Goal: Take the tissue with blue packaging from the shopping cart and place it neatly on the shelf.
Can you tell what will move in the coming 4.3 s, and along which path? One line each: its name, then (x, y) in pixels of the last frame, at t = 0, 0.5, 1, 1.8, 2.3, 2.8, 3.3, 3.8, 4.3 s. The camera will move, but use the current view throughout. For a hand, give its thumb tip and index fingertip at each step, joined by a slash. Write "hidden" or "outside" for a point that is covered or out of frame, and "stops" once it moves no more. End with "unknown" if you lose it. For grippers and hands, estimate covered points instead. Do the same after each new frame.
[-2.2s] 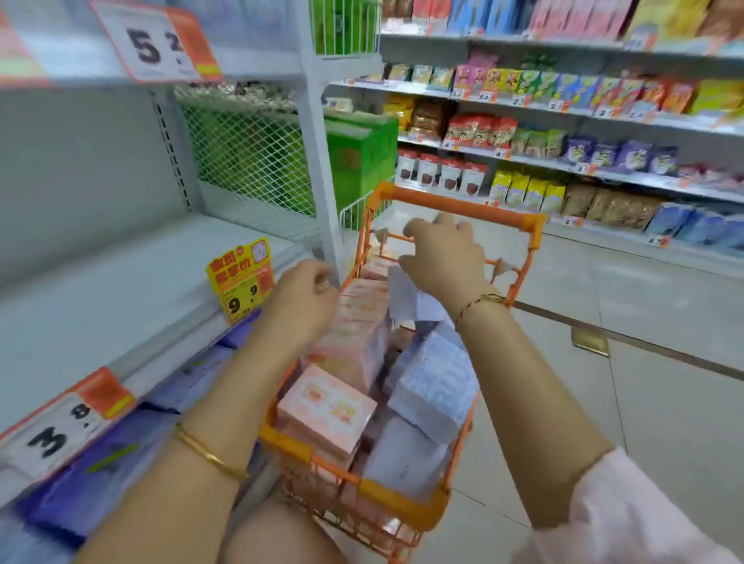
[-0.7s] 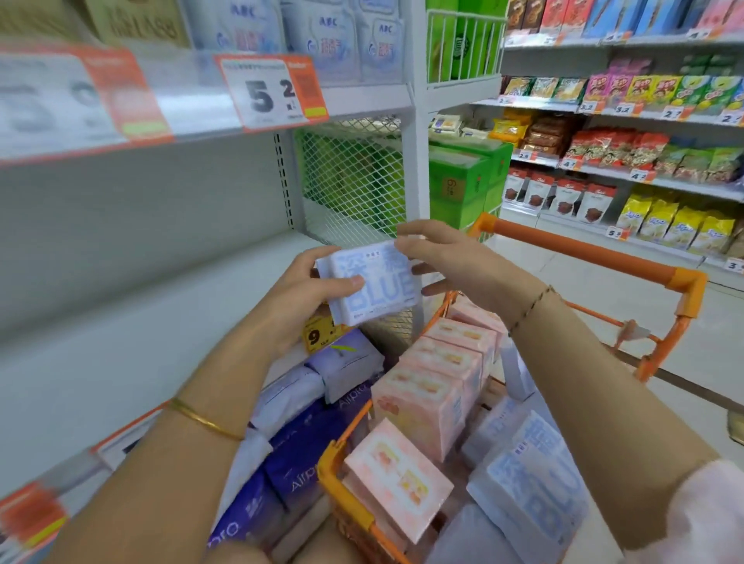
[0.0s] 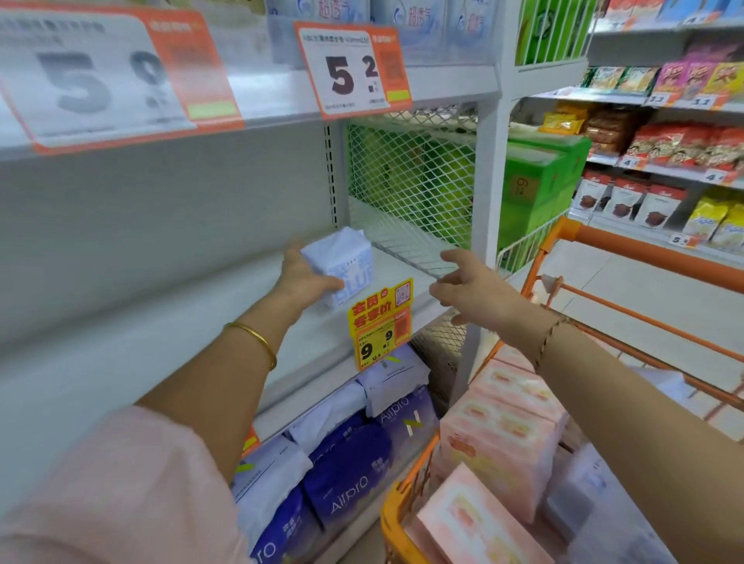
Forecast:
blue tissue pack: (343, 265) (356, 296) (356, 296) (356, 296) (356, 296) (355, 291) (363, 290) (367, 287) (354, 293)
blue tissue pack: hidden hidden (716, 464) (677, 450) (433, 236) (409, 241) (400, 264) (402, 265) (409, 272)
blue tissue pack: (628, 529) (628, 529) (628, 529) (673, 558) hidden hidden hidden hidden (719, 515)
left hand: (343, 284)/(314, 249) (320, 279)/(301, 243) (641, 431)/(653, 401) outside/(642, 453) (451, 245)/(405, 195) (370, 257)/(357, 243) (369, 270)/(365, 257) (367, 273)/(361, 259) (551, 353)/(561, 332)
right hand: (428, 282)/(438, 249) (481, 287)/(485, 252) (680, 433)/(693, 399) (641, 405)/(652, 376) (439, 193)/(444, 210) (414, 220)/(433, 222) (409, 251)/(412, 245) (415, 251)/(420, 243) (629, 348)/(602, 332)

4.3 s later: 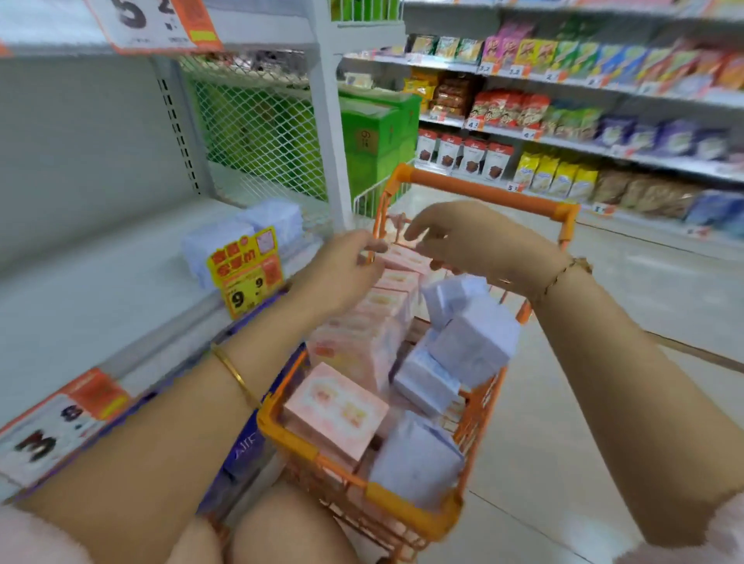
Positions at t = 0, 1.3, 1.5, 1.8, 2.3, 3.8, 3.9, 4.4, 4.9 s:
blue tissue pack: (477, 338) (239, 206) (185, 171) (168, 175) (197, 220) (191, 227) stops
blue tissue pack: (424, 378) (424, 378) (424, 378) hidden hidden (427, 375) (430, 377) (314, 213) (244, 170)
left hand: (378, 260)/(386, 245) (235, 227)/(244, 194) (189, 169)/(161, 145) (176, 186)/(148, 156) (198, 224)/(168, 208) (406, 292)/(410, 273) (406, 292)/(409, 274) (325, 199)/(302, 200) (241, 170)/(216, 143)
right hand: (419, 242)/(407, 236) (250, 186)/(254, 188) (200, 167)/(205, 139) (195, 182)/(185, 147) (242, 198)/(224, 193) (416, 385)/(434, 326) (418, 384)/(436, 331) (308, 242)/(335, 195) (286, 198)/(290, 186)

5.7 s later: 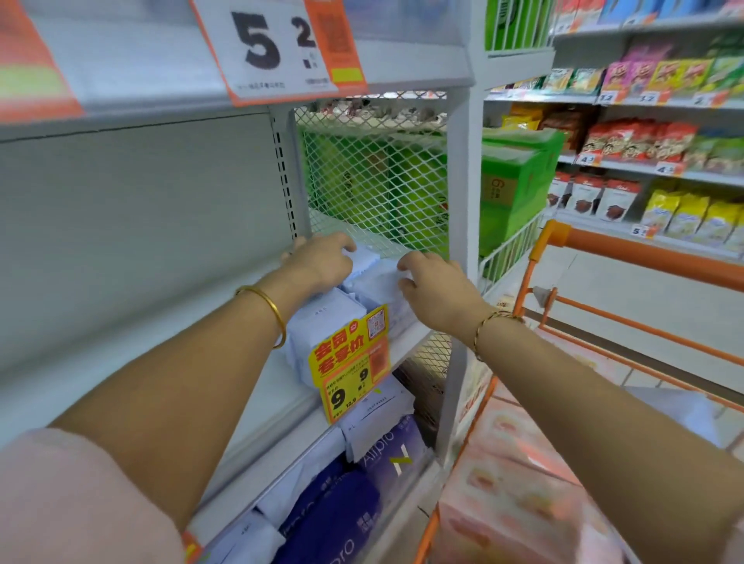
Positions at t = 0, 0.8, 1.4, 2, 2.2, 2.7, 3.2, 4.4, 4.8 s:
blue tissue pack: (674, 413) (645, 440) (622, 354) (256, 223) (272, 249) (271, 270) (260, 281) stops
blue tissue pack: (673, 535) (673, 535) (673, 535) (673, 535) (673, 535) (673, 535) (673, 535) (705, 426) (438, 339)
left hand: (338, 258)/(352, 243) (598, 408)/(616, 392) (672, 365)/(543, 292) (256, 242)/(214, 197) (266, 266)/(251, 223) (259, 278)/(269, 257) (489, 359)/(503, 332) outside/(701, 319) (451, 355)/(424, 296)
right hand: (403, 276)/(403, 270) (634, 454)/(671, 393) (606, 374)/(671, 302) (338, 288)/(335, 248) (332, 288)/(334, 276) (331, 291)/(334, 284) (657, 406)/(620, 377) (693, 326)/(674, 348) (455, 356)/(439, 300)

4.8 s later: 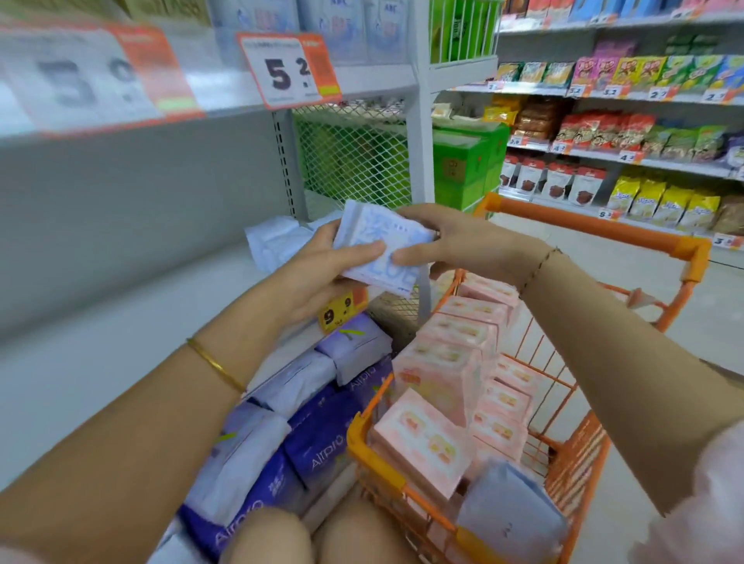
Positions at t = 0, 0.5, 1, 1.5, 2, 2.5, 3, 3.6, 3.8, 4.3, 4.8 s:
blue tissue pack: (381, 247) (310, 178) (311, 197) (316, 213) (313, 214) stops
blue tissue pack: (511, 515) hidden hidden hidden hidden (502, 510) (511, 490) (361, 278) (292, 239) (228, 194) (252, 216)
left hand: (386, 251)/(378, 229) (311, 185)/(290, 155) (312, 198)/(285, 184) (313, 220)/(294, 217) (347, 216)/(353, 194) (471, 381)/(491, 368) (481, 383)/(500, 369) (356, 279)/(334, 230) (283, 240)/(283, 218) (236, 202)/(207, 186) (255, 223)/(244, 206)
right hand: (388, 252)/(384, 227) (334, 193)/(337, 150) (344, 225)/(342, 222) (341, 227)/(342, 222) (386, 229)/(374, 221) (473, 500)/(485, 453) (487, 476)/(495, 414) (371, 214)/(365, 261) (302, 201)/(299, 225) (298, 232)/(299, 225) (295, 243)/(295, 235)

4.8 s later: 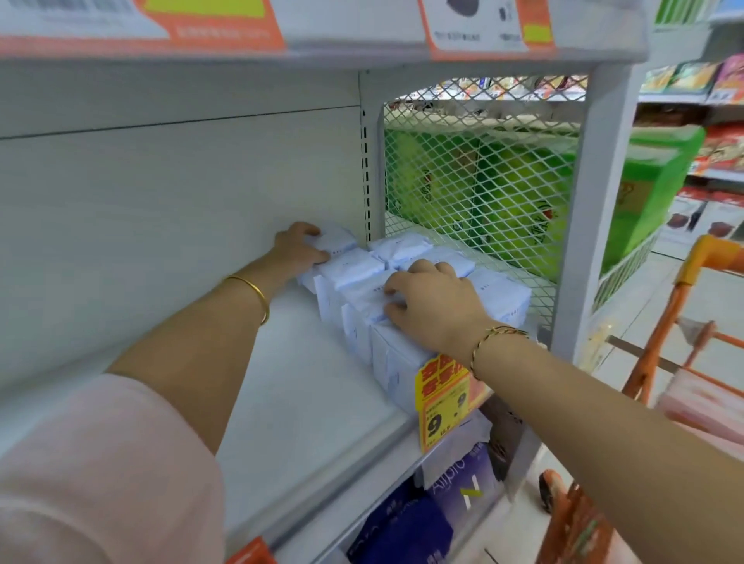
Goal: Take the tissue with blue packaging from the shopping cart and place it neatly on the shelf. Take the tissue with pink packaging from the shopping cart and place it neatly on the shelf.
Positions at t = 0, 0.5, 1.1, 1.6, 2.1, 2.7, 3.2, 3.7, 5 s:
blue tissue pack: (324, 245) (323, 254) (316, 263) stops
left hand: (328, 254)/(316, 231) (317, 247)/(310, 230) outside outside unknown
right hand: (389, 297)/(387, 282) (398, 287)/(390, 272) outside outside outside outside/(122, 516) (119, 517)/(119, 434) (164, 547)/(133, 485) outside

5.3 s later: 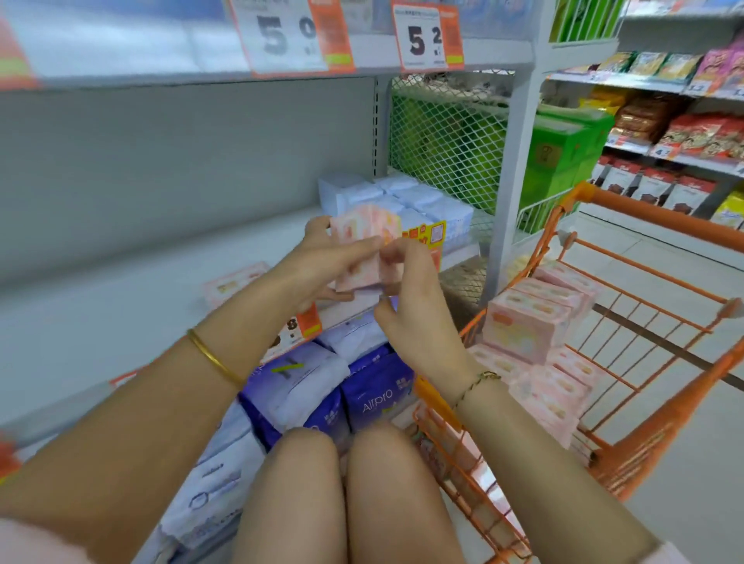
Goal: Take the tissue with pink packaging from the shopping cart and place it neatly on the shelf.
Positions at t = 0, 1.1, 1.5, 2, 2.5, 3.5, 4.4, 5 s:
pink tissue pack: (236, 287) (236, 287) (236, 287) (236, 287) (236, 287) (236, 287) (216, 296) (229, 307)
pink tissue pack: (365, 244) (307, 275) stops
pink tissue pack: (524, 323) (524, 323) (510, 314) (473, 253) (352, 199) (363, 249) (354, 260) (354, 260)
left hand: (383, 237)/(355, 227) (310, 275)/(296, 228) (382, 258)/(373, 218) (454, 224)/(443, 247) (362, 198)/(316, 163) (374, 246)/(370, 220) (271, 252)/(265, 261) (269, 242)/(261, 260)
right hand: (387, 300)/(381, 254) (415, 312)/(414, 274) (517, 324)/(535, 299) (474, 288)/(499, 254) (394, 287)/(388, 268) (377, 298)/(385, 273) (329, 315)/(336, 290) (355, 319)/(360, 293)

